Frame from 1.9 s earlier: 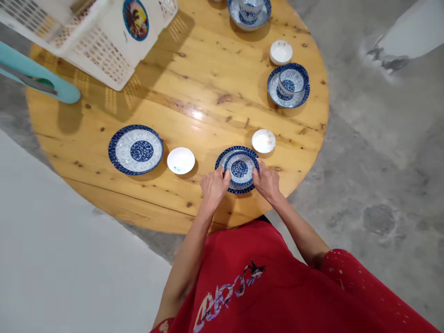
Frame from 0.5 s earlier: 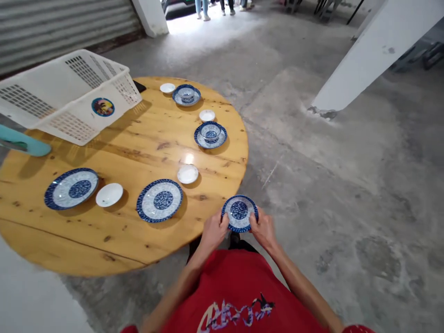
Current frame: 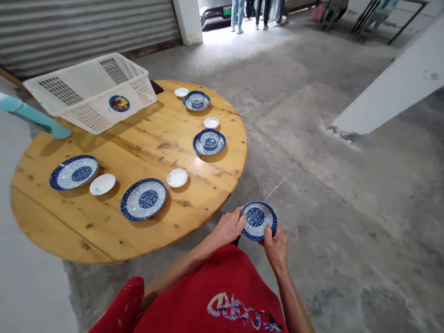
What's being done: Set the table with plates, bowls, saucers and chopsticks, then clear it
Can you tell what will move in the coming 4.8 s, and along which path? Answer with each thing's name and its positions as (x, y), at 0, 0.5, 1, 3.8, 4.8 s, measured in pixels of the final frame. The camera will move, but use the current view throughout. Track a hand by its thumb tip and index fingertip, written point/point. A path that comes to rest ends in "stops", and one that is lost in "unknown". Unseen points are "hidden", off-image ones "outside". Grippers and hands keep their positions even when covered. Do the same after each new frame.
blue-and-white patterned bowl: (257, 220) (282, 177) (264, 136) (238, 107) (220, 79)
left hand: (245, 215)/(248, 212) (271, 174)/(273, 176) (256, 138)/(255, 141) (233, 106)/(234, 111) (218, 80)/(218, 86)
right hand: (268, 224)/(263, 225) (290, 176)/(287, 185) unknown

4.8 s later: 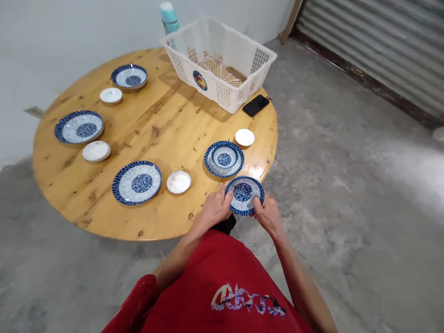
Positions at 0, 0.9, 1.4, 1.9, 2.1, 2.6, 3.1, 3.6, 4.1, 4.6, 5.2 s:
blue-and-white patterned bowl: (244, 195) (224, 149) (222, 151) (223, 153) (231, 149) (301, 150) (337, 130) (306, 62) (266, 9) (228, 25) (198, 35)
left hand: (231, 192)/(231, 192) (215, 157)/(210, 156) (212, 157)/(207, 158) (212, 156)/(212, 158) (219, 154)/(216, 154) (288, 154)/(279, 157) (318, 136)/(309, 136) (291, 78)/(280, 82) (251, 43)/(246, 51) (220, 55)/(220, 62) (194, 61)/(195, 65)
right hand: (256, 197)/(252, 200) (236, 154)/(237, 146) (232, 154)/(234, 149) unknown

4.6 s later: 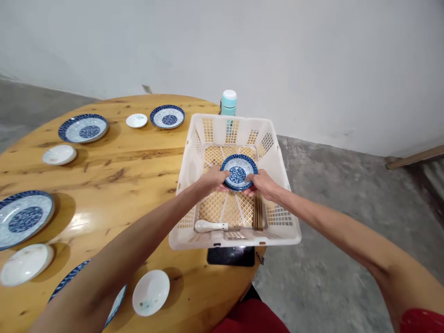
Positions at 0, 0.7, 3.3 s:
blue-and-white patterned bowl: (239, 172) (228, 145) (219, 145)
left hand: (230, 175)/(231, 177) (222, 148)/(223, 150) outside
right hand: (244, 181)/(242, 180) (234, 150)/(232, 150) outside

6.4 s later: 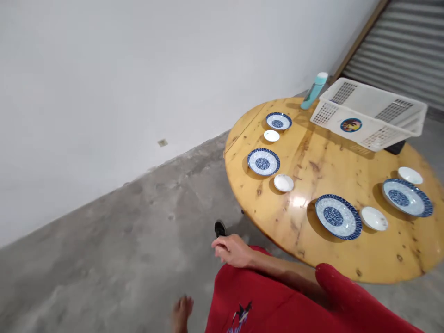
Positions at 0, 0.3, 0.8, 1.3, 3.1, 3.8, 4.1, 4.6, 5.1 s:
blue-rimmed patterned plate: (279, 121) (279, 121) (279, 121) (279, 121) (282, 116) (260, 162) stops
right hand: (218, 249)/(211, 250) (193, 197)/(187, 197) (210, 159)/(206, 158) (226, 133)/(225, 135) (287, 124)/(284, 127) (258, 171)/(252, 175) (259, 171)/(254, 178) (257, 170)/(253, 174) (257, 170)/(254, 170)

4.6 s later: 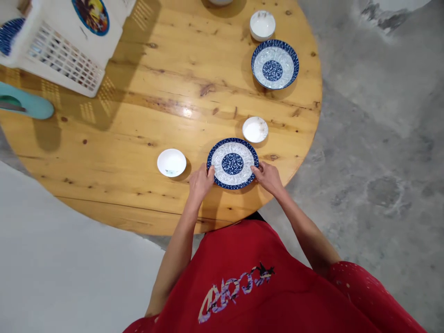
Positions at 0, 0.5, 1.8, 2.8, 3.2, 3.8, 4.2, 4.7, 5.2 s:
blue-rimmed patterned plate: (233, 164) (231, 163) (335, 160) (295, 59) (276, 63) (269, 67) (268, 69) (278, 70) (329, 9)
left hand: (213, 167)/(211, 170) (215, 166)/(212, 173) (323, 162)/(315, 170) (281, 71)/(284, 85) (267, 77)/(268, 88) (264, 77)/(261, 93) (264, 76)/(258, 92) (270, 77)/(271, 88) (323, 11)/(320, 28)
right hand: (252, 167)/(255, 171) (250, 168)/(250, 172) (357, 161)/(351, 167) (319, 46)/(320, 55) (296, 46)/(300, 50) (285, 51)/(277, 47) (284, 52)/(278, 53) (293, 53)/(294, 58) outside

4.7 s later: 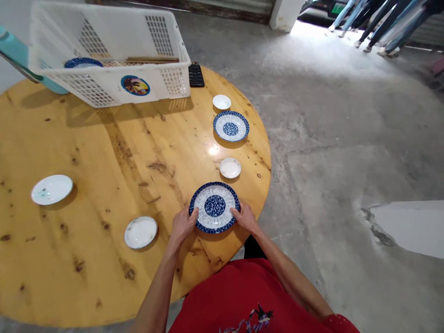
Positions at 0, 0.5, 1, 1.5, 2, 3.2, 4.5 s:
blue-rimmed patterned plate: (214, 207) (279, 205) (292, 165) (250, 127) (234, 124) (231, 126) (258, 121)
left hand: (197, 209)/(195, 216) (265, 205)/(261, 212) (278, 167)/(275, 175) (237, 134)/(238, 141) (223, 132)/(224, 140) (221, 131)/(222, 138) (251, 122)/(250, 133)
right hand: (232, 209)/(233, 212) (296, 204)/(293, 208) (307, 165)/(308, 169) (262, 123)/(266, 127) (245, 116)/(248, 119) (237, 116)/(234, 122) (263, 111)/(261, 115)

